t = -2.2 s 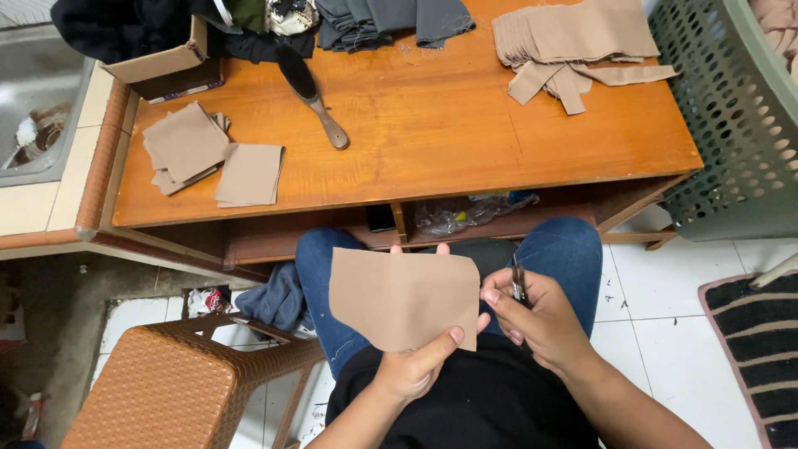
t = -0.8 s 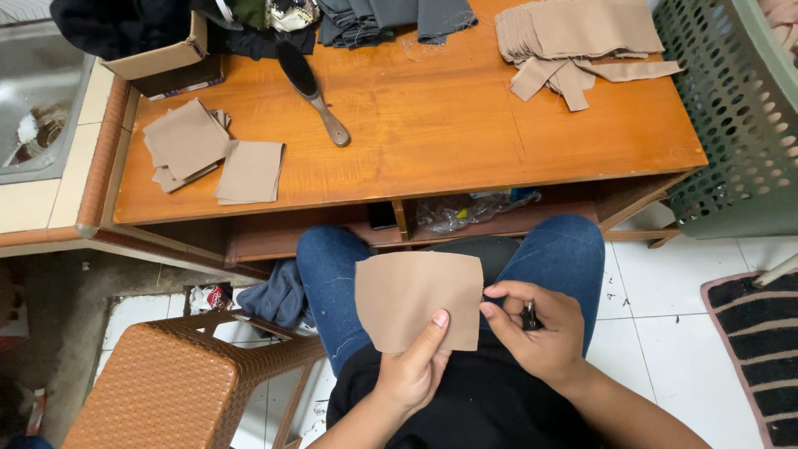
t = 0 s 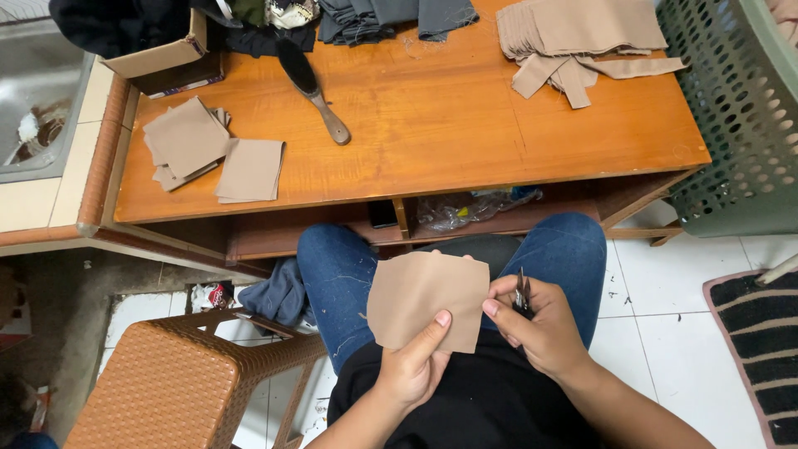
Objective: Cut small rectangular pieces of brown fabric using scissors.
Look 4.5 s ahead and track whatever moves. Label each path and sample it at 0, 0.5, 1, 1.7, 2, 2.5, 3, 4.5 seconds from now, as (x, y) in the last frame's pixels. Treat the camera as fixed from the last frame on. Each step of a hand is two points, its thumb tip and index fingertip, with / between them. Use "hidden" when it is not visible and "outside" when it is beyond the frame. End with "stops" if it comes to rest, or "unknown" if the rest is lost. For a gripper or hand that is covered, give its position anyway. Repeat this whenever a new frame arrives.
brown fabric piece: (428, 299) (430, 298) (413, 292) (423, 296) (410, 292) (404, 296) (420, 295) (400, 297)
left hand: (444, 316)/(433, 271) (445, 313)/(430, 254) (441, 309)/(422, 252) (443, 311)/(420, 252) (436, 308)/(402, 250) (455, 317)/(403, 249) (457, 319)/(406, 250) (436, 311)/(389, 253)
right hand: (486, 304)/(488, 308) (489, 297)/(494, 301) (489, 295)/(488, 306) (479, 305)/(484, 309) (477, 302)/(479, 310) (480, 303)/(480, 307) (485, 301)/(487, 305) (496, 291)/(502, 300)

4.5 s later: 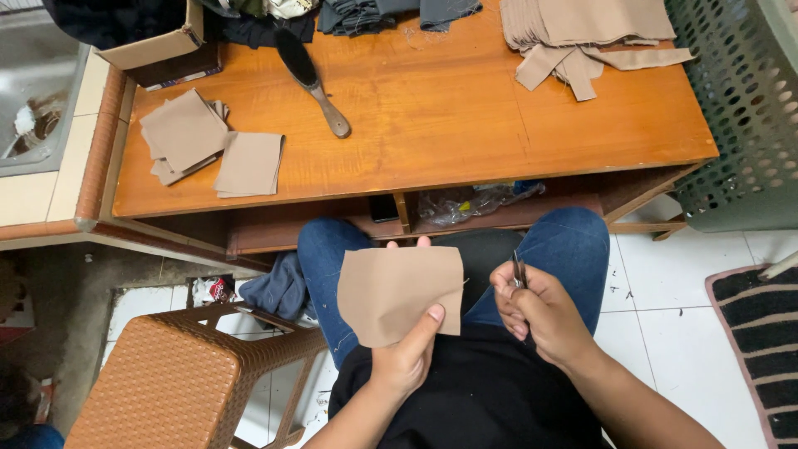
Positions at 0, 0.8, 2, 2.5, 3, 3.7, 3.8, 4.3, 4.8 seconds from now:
brown fabric piece: (400, 293) (412, 293) (406, 290) (418, 297) (416, 304) (419, 299) (420, 299) (432, 296) (424, 297)
small black thread scissors: (519, 281) (517, 286) (514, 286) (478, 291) (482, 294) (484, 296) (484, 297) hidden hidden
left hand: (437, 307)/(389, 248) (457, 315)/(405, 248) (447, 308)/(401, 247) (461, 308)/(415, 263) (466, 312)/(385, 263) (463, 307)/(391, 259) (464, 308)/(381, 260) (461, 303)/(387, 257) (458, 304)/(388, 257)
right hand: (498, 287)/(504, 296) (486, 294)/(487, 305) (480, 292)/(478, 299) (487, 289)/(464, 325) (490, 289)/(453, 318) (489, 286)/(447, 313) (489, 286)/(445, 313) (491, 284)/(439, 298) (487, 285)/(441, 300)

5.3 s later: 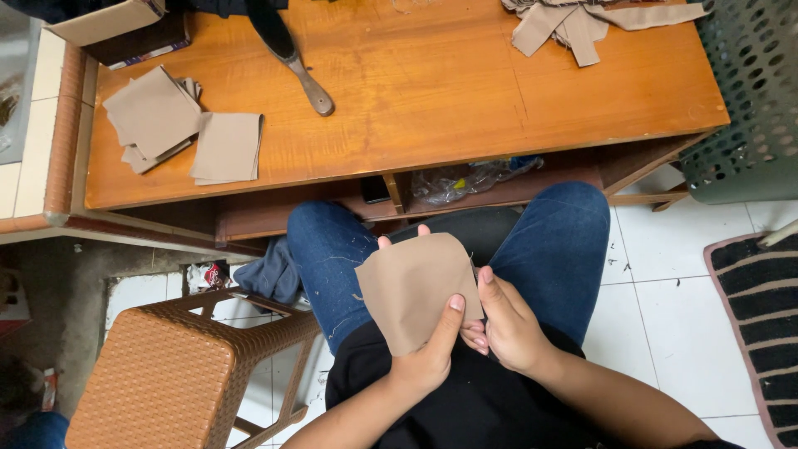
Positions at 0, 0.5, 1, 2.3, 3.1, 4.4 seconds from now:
brown fabric piece: (418, 291) (420, 292) (421, 291) (430, 289) (420, 291) (416, 371)
small black thread scissors: hidden hidden (481, 281) (480, 281) (488, 276) (469, 335)
left hand: (454, 298)/(378, 246) (460, 302)/(419, 253) (461, 301)/(386, 246) (463, 300)/(395, 244) (475, 320)/(386, 252) (433, 337)/(436, 349)
right hand: (482, 272)/(446, 303) (484, 272)/(433, 281) (486, 268)/(469, 316) (485, 266)/(460, 308) (460, 285)/(464, 293) (483, 326)/(457, 361)

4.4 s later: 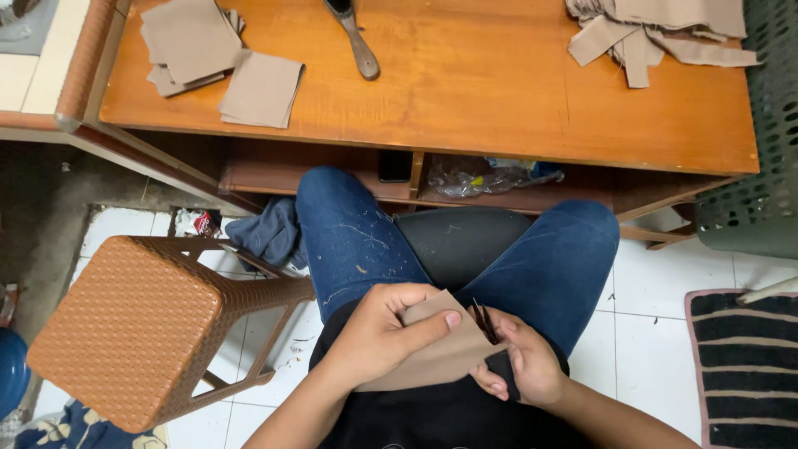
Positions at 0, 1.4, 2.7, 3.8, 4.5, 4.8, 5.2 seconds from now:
brown fabric piece: (433, 345) (444, 344) (446, 344) stops
right hand: (502, 316)/(465, 346) (483, 315)/(453, 360) (483, 312)/(447, 352) (481, 309)/(467, 358) (481, 306)/(464, 352) (481, 306)/(460, 349) (481, 308)/(468, 352)

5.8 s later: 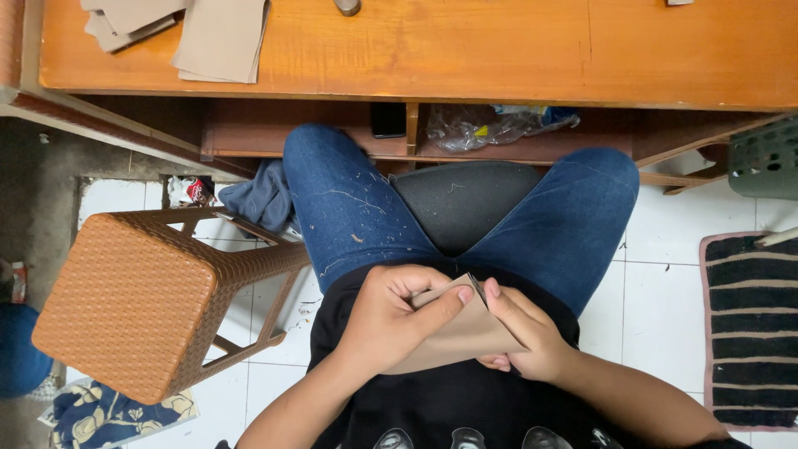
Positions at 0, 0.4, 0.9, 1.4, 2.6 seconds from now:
brown fabric piece: (454, 328) (454, 328) (455, 327) (455, 327) (466, 315)
small black thread scissors: (480, 289) (480, 290) (480, 289) (479, 289) (530, 275)
left hand: (467, 291)/(464, 311) (467, 292)/(464, 309) (468, 291)/(463, 311) (468, 291)/(466, 308) (470, 326)/(455, 257)
right hand: (487, 282)/(475, 333) (486, 284)/(461, 326) (488, 282)/(476, 326) (487, 282)/(476, 329) (497, 283)/(503, 290)

